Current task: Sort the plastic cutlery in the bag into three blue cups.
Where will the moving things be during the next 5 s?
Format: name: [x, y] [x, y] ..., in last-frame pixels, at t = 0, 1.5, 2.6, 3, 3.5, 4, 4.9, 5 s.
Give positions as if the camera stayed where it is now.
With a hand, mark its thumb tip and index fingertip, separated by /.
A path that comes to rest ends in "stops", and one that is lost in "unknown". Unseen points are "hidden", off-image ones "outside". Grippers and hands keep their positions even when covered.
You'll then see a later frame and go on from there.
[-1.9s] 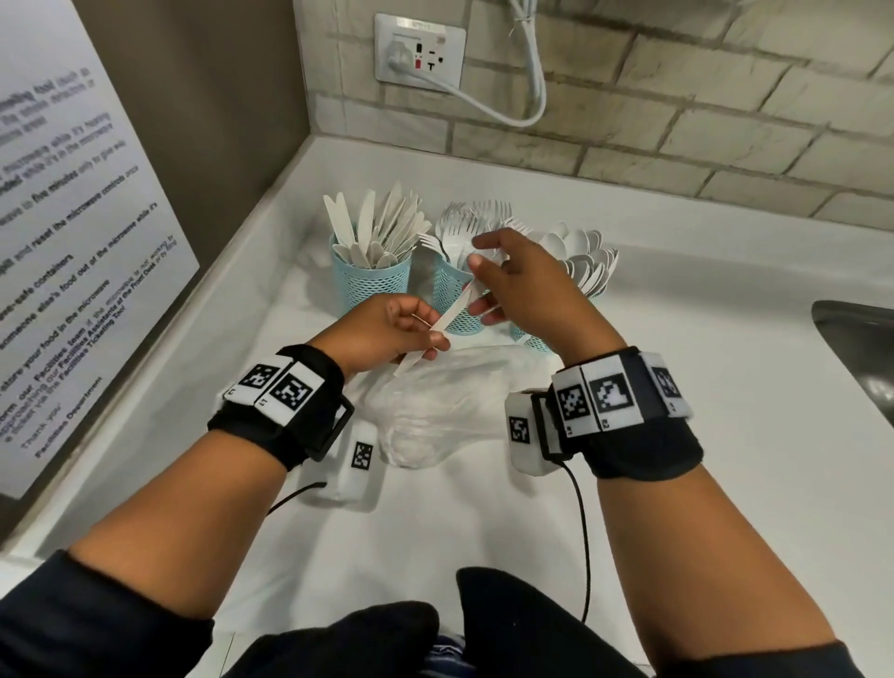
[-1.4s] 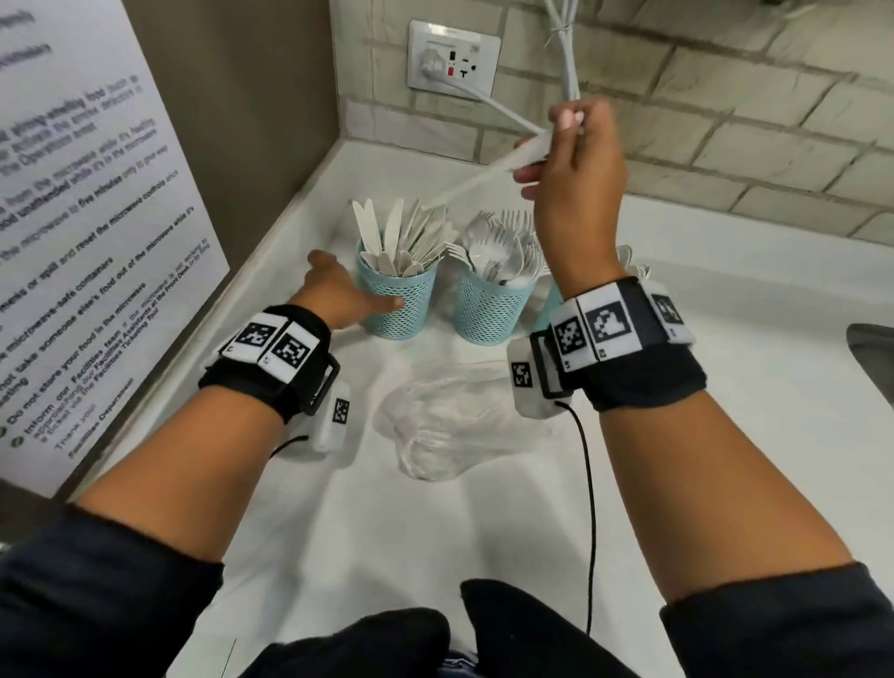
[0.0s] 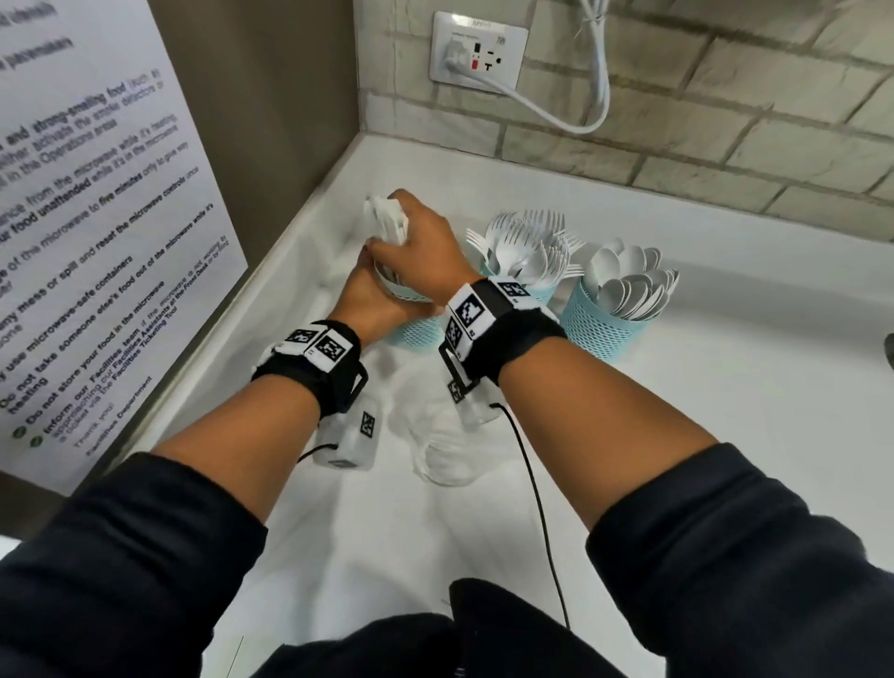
bunch of white plastic knives: [387, 226] [419, 231] stops
bunch of white plastic forks: [528, 247] [528, 247] [528, 247] [528, 247] [512, 237] [510, 242] stops
left hand: [441, 307]/[404, 252] [444, 295]/[410, 245] [418, 311]/[402, 290] [543, 330]/[491, 291] [530, 313]/[480, 263] [527, 317]/[476, 266] [537, 324]/[484, 271] [534, 324]/[484, 269]
right hand: [372, 239]/[386, 221] [356, 191]/[398, 164] [499, 134]/[513, 149] [467, 242]/[515, 183] [459, 247]/[501, 213] [471, 249]/[492, 230] [484, 229]/[502, 234] [498, 218]/[508, 223]

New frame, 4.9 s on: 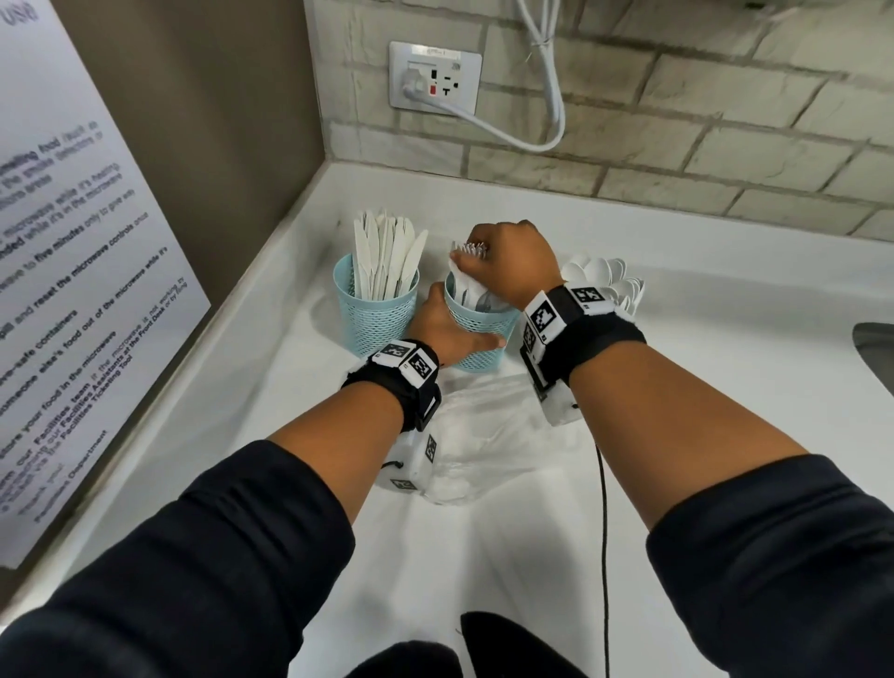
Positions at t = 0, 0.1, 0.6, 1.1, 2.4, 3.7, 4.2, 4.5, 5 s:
bunch of white plastic forks: [471, 273] [472, 268] [476, 287] [475, 281] [491, 272] stops
bunch of white plastic spoons: [608, 281] [608, 281] [608, 281] [608, 281] [579, 303] [577, 290] stops
left hand: [511, 341]/[456, 291] [508, 341]/[456, 289] [505, 341]/[454, 290] [500, 340]/[451, 284] [598, 360]/[548, 327] [598, 358]/[544, 302] stops
right hand: [451, 250]/[470, 254] [463, 239]/[474, 243] [460, 230]/[473, 250] [470, 234]/[487, 255] [563, 250]/[570, 258] [565, 261]/[579, 248] [559, 268]/[574, 268] [568, 251]/[579, 250] [566, 265]/[584, 260]

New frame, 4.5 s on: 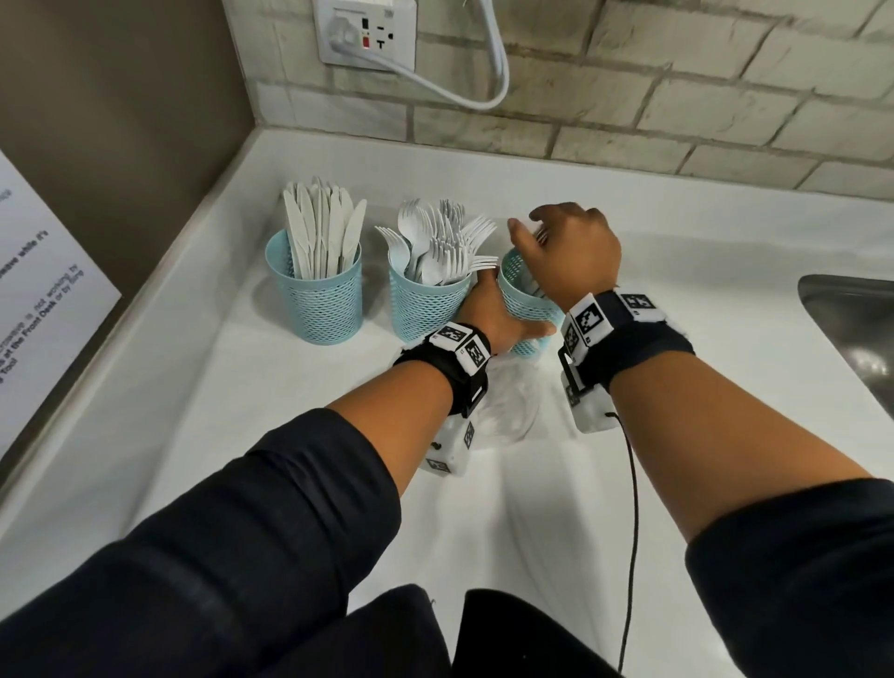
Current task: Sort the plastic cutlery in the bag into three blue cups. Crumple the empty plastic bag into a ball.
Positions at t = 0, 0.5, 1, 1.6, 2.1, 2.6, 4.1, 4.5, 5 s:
clear plastic bag: [508, 401] [508, 401] [508, 401] [508, 401] [443, 426] [402, 419] hidden hidden hidden
bunch of white plastic spoons: [531, 266] [527, 261] [538, 260] [558, 256] stops
left hand: [550, 326]/[499, 271] [548, 329]/[495, 268] [545, 330]/[491, 278] [450, 348]/[402, 321] [436, 321]/[394, 341] [379, 313]/[381, 324] [401, 316]/[396, 309] [384, 331]/[373, 295] [394, 320]/[414, 325]
right hand: [516, 216]/[530, 215] [516, 231]/[535, 225] [525, 212]/[550, 198] [446, 315]/[485, 320] [446, 350]/[455, 355] [431, 308]/[435, 338] [427, 301]/[387, 352] [394, 321]/[363, 337] [433, 314]/[376, 346]

